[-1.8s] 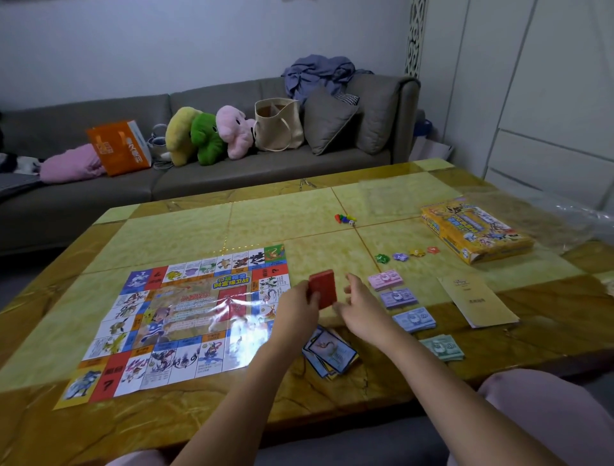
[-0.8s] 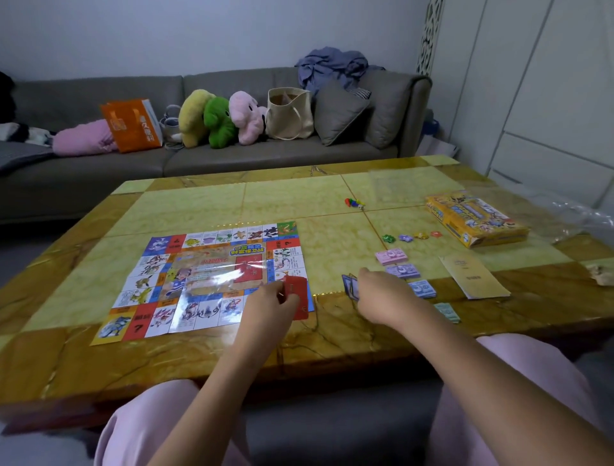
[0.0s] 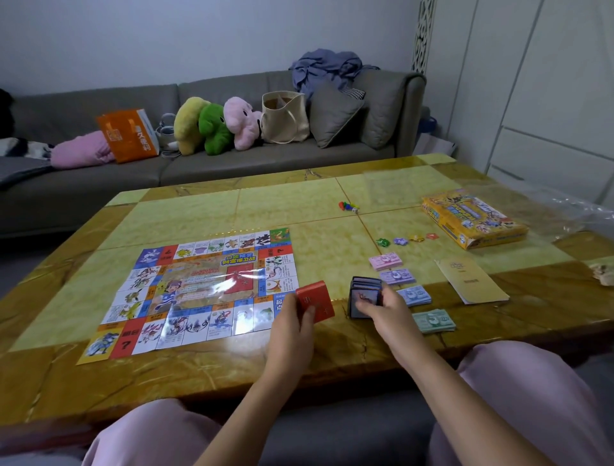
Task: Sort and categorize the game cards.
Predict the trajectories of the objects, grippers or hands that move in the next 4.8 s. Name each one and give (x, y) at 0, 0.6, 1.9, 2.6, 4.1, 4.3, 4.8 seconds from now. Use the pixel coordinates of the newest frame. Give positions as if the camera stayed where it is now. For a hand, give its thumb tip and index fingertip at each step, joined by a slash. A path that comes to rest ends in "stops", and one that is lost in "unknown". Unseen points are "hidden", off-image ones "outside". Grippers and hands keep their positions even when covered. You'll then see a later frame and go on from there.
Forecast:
red card deck: (315, 301) (328, 312) (355, 226) (367, 224) stops
dark blue card deck: (365, 297) (352, 307) (400, 209) (393, 218) (402, 224) stops
left hand: (310, 303)/(310, 299) (325, 313)/(325, 307) (352, 229)/(348, 222) (362, 225)/(360, 210) (372, 224)/(366, 215) (371, 225)/(364, 216) (358, 234)/(356, 233)
right hand: (354, 298)/(356, 283) (361, 317)/(342, 289) (409, 202)/(392, 197) (398, 211)/(382, 210) (404, 222)/(393, 214) (403, 221)/(391, 212) (404, 210)/(407, 205)

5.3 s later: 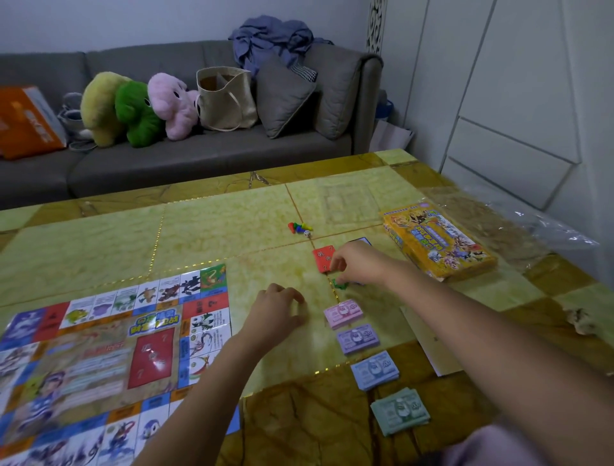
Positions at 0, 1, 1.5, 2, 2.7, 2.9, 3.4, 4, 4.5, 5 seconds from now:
stack of pink play money: (342, 312) (338, 314) (320, 312) (322, 319) (325, 321) (322, 320) (301, 348) (292, 411) (279, 452) outside
left hand: (305, 315)/(303, 294) (300, 328)/(300, 306) (288, 335)/(289, 315) (279, 336)/(286, 316) (276, 340)/(286, 319) (277, 342)/(287, 319) (260, 365)/(272, 353) (227, 458)/(215, 413) (211, 429)/(216, 385) (230, 456)/(241, 431)
right hand: (337, 282)/(329, 269) (345, 326)/(334, 305) (324, 320)/(310, 306) (328, 327)/(312, 312) (330, 332)/(319, 310) (329, 334)/(317, 313) (296, 356)/(299, 341) (300, 430)/(288, 397) outside/(272, 432) outside

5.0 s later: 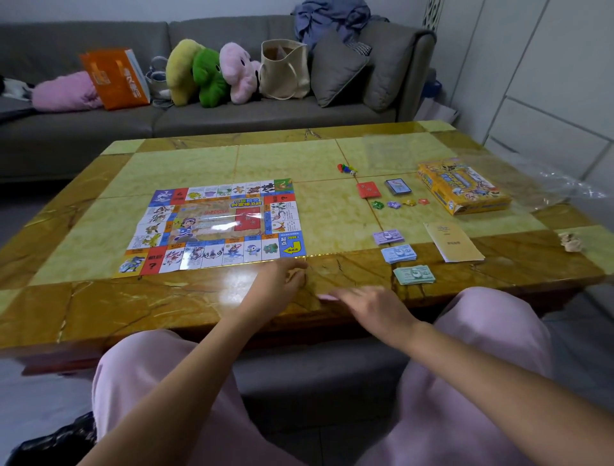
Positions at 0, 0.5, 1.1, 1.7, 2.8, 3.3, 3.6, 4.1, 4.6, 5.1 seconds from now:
stack of pink play money: (329, 297) (296, 255) (260, 236) (169, 249) (267, 203) (276, 213) (270, 218) (272, 220) (268, 215) (253, 216)
pink play banknote: hidden hidden (271, 238) (206, 303) (209, 278) stops
left hand: (302, 269)/(307, 263) (298, 244)/(315, 246) (258, 230)/(275, 227) (160, 242)/(175, 239) (265, 203)/(279, 198) (272, 212)/(283, 206) (267, 215)/(277, 214) (269, 216)/(279, 220) (264, 208)/(274, 206) (254, 208)/(267, 206)
right hand: (342, 298)/(330, 293) (303, 255)/(298, 241) (277, 236)/(286, 243) (213, 301)/(231, 303) (272, 205)/(272, 208) (286, 193)/(281, 206) (272, 218)/(265, 199) (273, 219)/(273, 211) (273, 208)/(273, 212) (321, 209)/(336, 210)

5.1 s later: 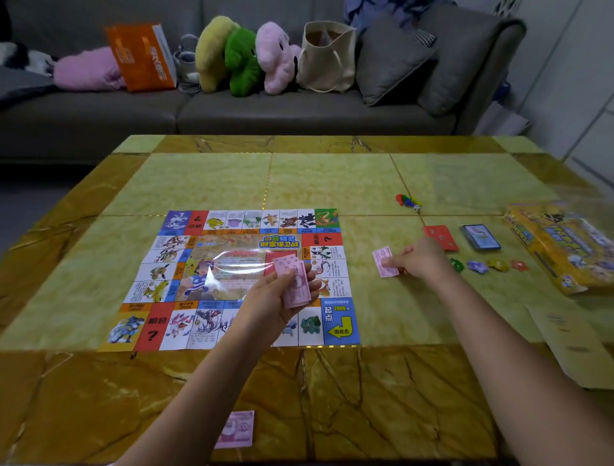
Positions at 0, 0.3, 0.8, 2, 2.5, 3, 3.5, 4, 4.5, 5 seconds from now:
stack of pink play money: (293, 281) (290, 279) (275, 275) (226, 265) (225, 266) (203, 252) (179, 246) (133, 244) (67, 276) (45, 288)
pink play banknote: hidden hidden hidden (289, 199) (265, 191) (267, 183) stops
pink play banknote: hidden hidden hidden hidden hidden hidden hidden (152, 239) (121, 233) (87, 259)
left hand: (295, 270)/(313, 268) (295, 271)/(307, 267) (287, 265)/(293, 264) (229, 256)/(241, 261) (226, 258)/(240, 263) (195, 243)/(218, 237) (180, 241)/(187, 230) (138, 233)/(149, 226) (63, 268)/(74, 252) (47, 282)/(57, 268)
right hand: (379, 264)/(399, 268) (386, 264)/(413, 266) (315, 252)/(317, 257) (294, 203)/(291, 201) (263, 191)/(267, 185) (269, 183)/(276, 178) (238, 177)/(234, 184) (154, 241)/(162, 245) (127, 220)/(126, 226) (87, 254)/(96, 248)

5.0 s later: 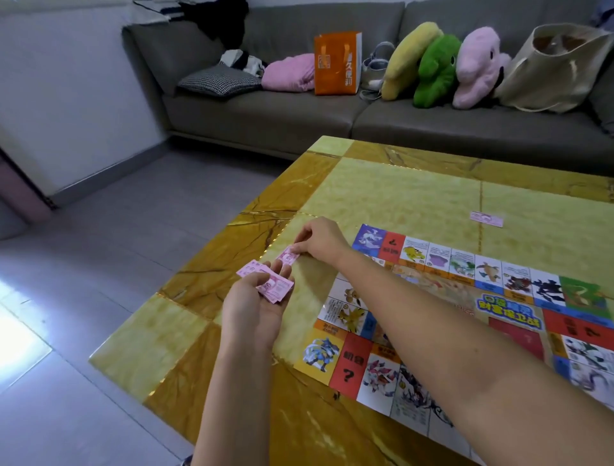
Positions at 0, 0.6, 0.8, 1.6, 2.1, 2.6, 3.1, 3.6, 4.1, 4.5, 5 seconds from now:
stack of pink play money: (266, 281) (272, 278) (289, 283) (485, 446) outside outside outside outside outside outside outside
left hand: (271, 277)/(275, 263) (279, 281)/(286, 260) (299, 287)/(306, 263) (493, 434)/(518, 441) outside outside outside outside outside outside outside
right hand: (290, 250)/(296, 246) (297, 228)/(306, 239) (333, 231)/(327, 245) outside/(472, 362) outside outside outside outside outside outside outside

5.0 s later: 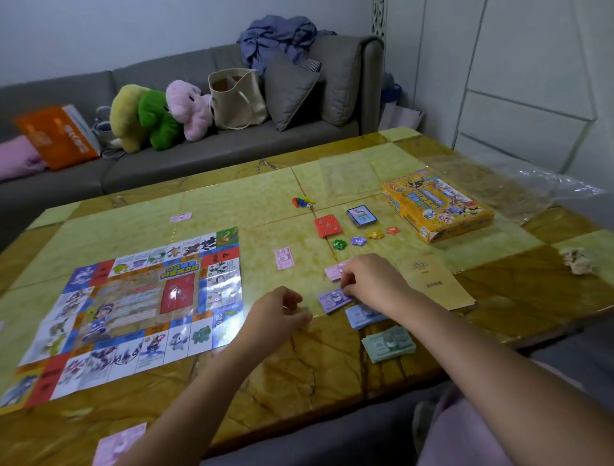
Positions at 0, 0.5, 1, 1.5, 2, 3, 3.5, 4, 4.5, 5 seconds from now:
stack of purple play money: (334, 300) (288, 338) (296, 406) (226, 378) (161, 360) (50, 431) (78, 435) (79, 402) (179, 307) (196, 288)
purple play banknote: hidden hidden hidden hidden hidden (113, 449) (127, 446) (135, 444) stops
purple play banknote: hidden hidden hidden hidden hidden hidden hidden hidden (195, 269) (274, 233)
left hand: (311, 310)/(302, 299) (261, 374)/(258, 374) (274, 430)/(291, 443) (220, 388)/(243, 375) (137, 358)/(163, 350) (32, 434)/(49, 426) (61, 441)/(80, 431) (64, 402)/(84, 387) (172, 304)/(178, 296) (189, 285)/(197, 278)
right hand: (344, 287)/(341, 289) (301, 328)/(279, 324) (317, 415)/(277, 383) (257, 399)/(228, 364) (156, 368)/(161, 351) (102, 456)/(127, 447) (113, 456)/(145, 417) (71, 410)/(77, 390) (199, 263)/(202, 272) (268, 228)/(266, 228)

